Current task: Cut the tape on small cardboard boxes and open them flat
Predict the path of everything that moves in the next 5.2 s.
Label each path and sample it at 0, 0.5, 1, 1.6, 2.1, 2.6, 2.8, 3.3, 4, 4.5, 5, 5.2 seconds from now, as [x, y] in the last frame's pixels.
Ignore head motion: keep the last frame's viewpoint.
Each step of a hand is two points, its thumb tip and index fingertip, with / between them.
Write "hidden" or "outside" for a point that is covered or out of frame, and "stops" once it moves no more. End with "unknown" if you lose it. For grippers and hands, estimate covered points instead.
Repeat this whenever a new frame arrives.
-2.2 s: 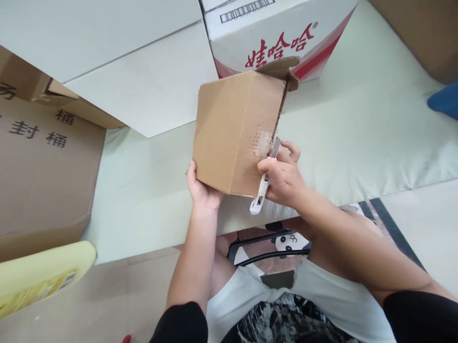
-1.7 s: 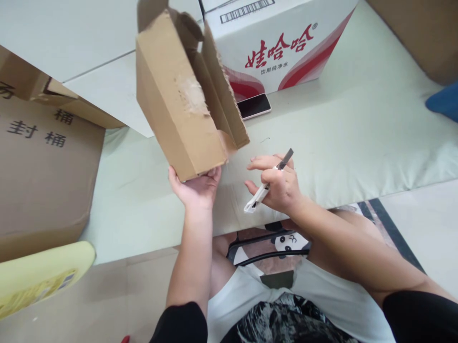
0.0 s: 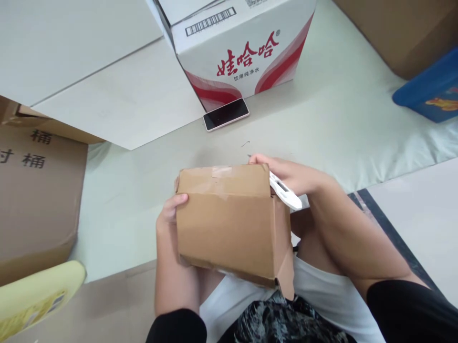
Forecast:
white utility knife: [282, 190] [286, 181] [280, 144] [331, 153] outside [370, 46] [329, 64] [99, 185] [41, 166] [176, 306] [247, 270] [248, 218]
small brown cardboard box: [233, 224] [237, 225] [225, 201] [230, 151] [457, 36] outside [330, 39] stops
small brown cardboard box: [54, 126] [54, 126] [54, 126] [54, 126] [54, 126] [54, 126] [54, 126] [54, 126] [46, 152] [168, 223] [176, 214] [176, 197]
left hand: [187, 195]/[189, 179] [188, 198]/[191, 176] [156, 185]/[170, 174] [165, 183]/[170, 177] [182, 187]/[186, 180] [181, 185]/[188, 181] [162, 186]/[174, 182] [104, 209]/[121, 209] [56, 244]/[79, 242] [110, 214]/[93, 211] unknown
right hand: [256, 195]/[258, 178] [258, 182]/[269, 164] [263, 148]/[277, 138] [271, 159]/[274, 156] [424, 167]/[448, 185] [355, 52]/[364, 36] [312, 63]/[312, 60] [76, 187]/[79, 183] [37, 161]/[25, 162] [171, 278]/[172, 299] [214, 236]/[225, 248] [223, 203]/[233, 210]

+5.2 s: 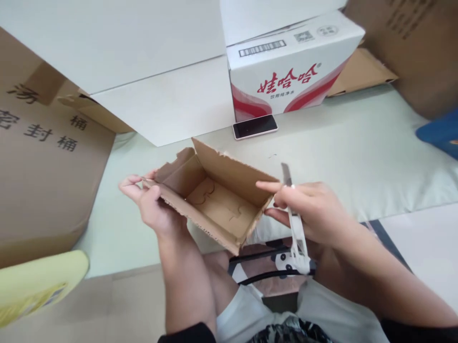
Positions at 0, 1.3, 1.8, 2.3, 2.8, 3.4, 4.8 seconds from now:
white utility knife: [296, 224] [311, 221] [294, 207] [353, 209] [328, 207] [329, 213] [346, 216]
small brown cardboard box: [211, 195] [219, 164] [249, 194] [267, 192] [265, 191] stops
right hand: [267, 206]/[277, 214] [274, 213]/[288, 195] [267, 204]/[287, 191] [292, 189]/[290, 184] [276, 191]/[279, 193] [275, 189]/[279, 195] [286, 196]/[294, 206]

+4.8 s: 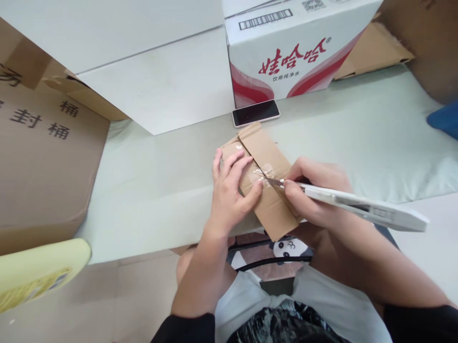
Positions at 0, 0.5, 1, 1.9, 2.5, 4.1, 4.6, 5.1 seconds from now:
white utility knife: [351, 202] [335, 214] [340, 209] [371, 172] [311, 197] [339, 172] [322, 174] [309, 176]
small brown cardboard box: [263, 181] [263, 179] [265, 180] [258, 178] [248, 177] [229, 156] [221, 169] [228, 169]
left hand: [261, 181]/[252, 161] [261, 181]/[251, 161] [262, 182]/[253, 161] [242, 175]/[238, 155] [230, 174]/[231, 158] [244, 194]/[231, 170] [202, 193]/[196, 165] [208, 204]/[202, 168]
right hand: [287, 182]/[295, 192] [285, 188]/[283, 194] [281, 190]/[279, 191] [371, 148]/[347, 160] [265, 216]/[272, 172] [300, 164]/[317, 147] unknown

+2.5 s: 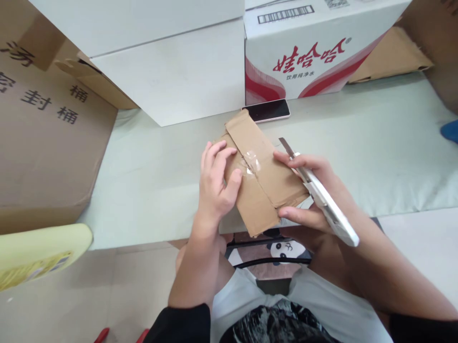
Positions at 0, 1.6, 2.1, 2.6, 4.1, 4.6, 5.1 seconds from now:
white utility knife: [323, 198] [355, 174] [335, 176] [319, 178] [380, 152] [367, 150] [357, 148]
small brown cardboard box: [258, 173] [238, 152] [222, 166] [231, 166] [251, 177] [249, 168] [247, 159]
left hand: [240, 170]/[240, 153] [251, 191]/[239, 166] [212, 186]/[205, 158] [218, 197]/[212, 162] unknown
right hand: [273, 213]/[284, 170] [313, 164]/[333, 147] unknown

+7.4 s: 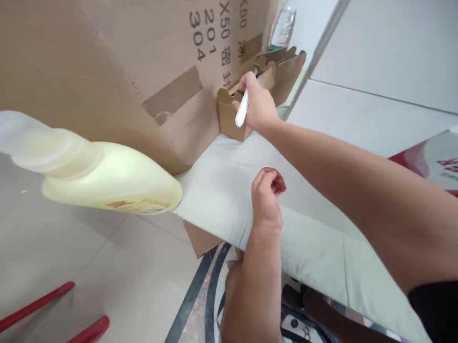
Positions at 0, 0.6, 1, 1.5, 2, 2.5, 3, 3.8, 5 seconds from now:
white utility knife: [243, 105] [444, 243] outside outside outside outside outside outside outside
small brown cardboard box: [242, 105] [306, 168] [377, 252] [369, 222] [367, 237] [343, 194] [399, 236] [404, 260] [389, 247]
left hand: [276, 171]/[274, 180] [264, 173]/[269, 181] [393, 210]/[380, 222] [387, 195]/[358, 169] [386, 205]/[369, 182] [314, 173]/[313, 166] [373, 231]/[344, 240] [452, 264]/[435, 233] [431, 239]/[402, 209]
right hand: [239, 104]/[242, 99] [375, 214]/[399, 229] outside outside outside outside outside outside outside

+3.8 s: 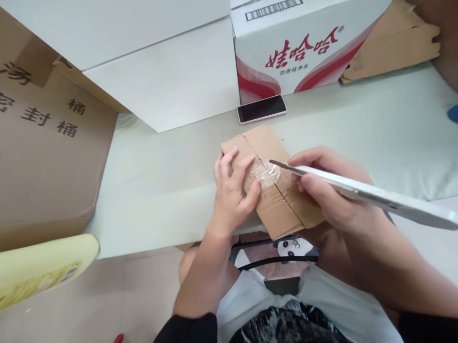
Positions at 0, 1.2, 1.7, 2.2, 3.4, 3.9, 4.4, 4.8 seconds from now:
white utility knife: [369, 195] [390, 187] [294, 177] [334, 173] [342, 163] [349, 163] [334, 163] [354, 162]
small brown cardboard box: [270, 183] [263, 179] [227, 173] [233, 166] [238, 181] [231, 178] [249, 194] [243, 137]
left hand: [259, 181]/[254, 159] [236, 173]/[232, 152] unknown
right hand: [295, 171]/[285, 167] [352, 165]/[336, 159] [268, 176]/[280, 169] [281, 172]/[313, 153] [291, 157]/[313, 149] [303, 159]/[320, 147] [296, 159]/[315, 147] [304, 157]/[296, 155]

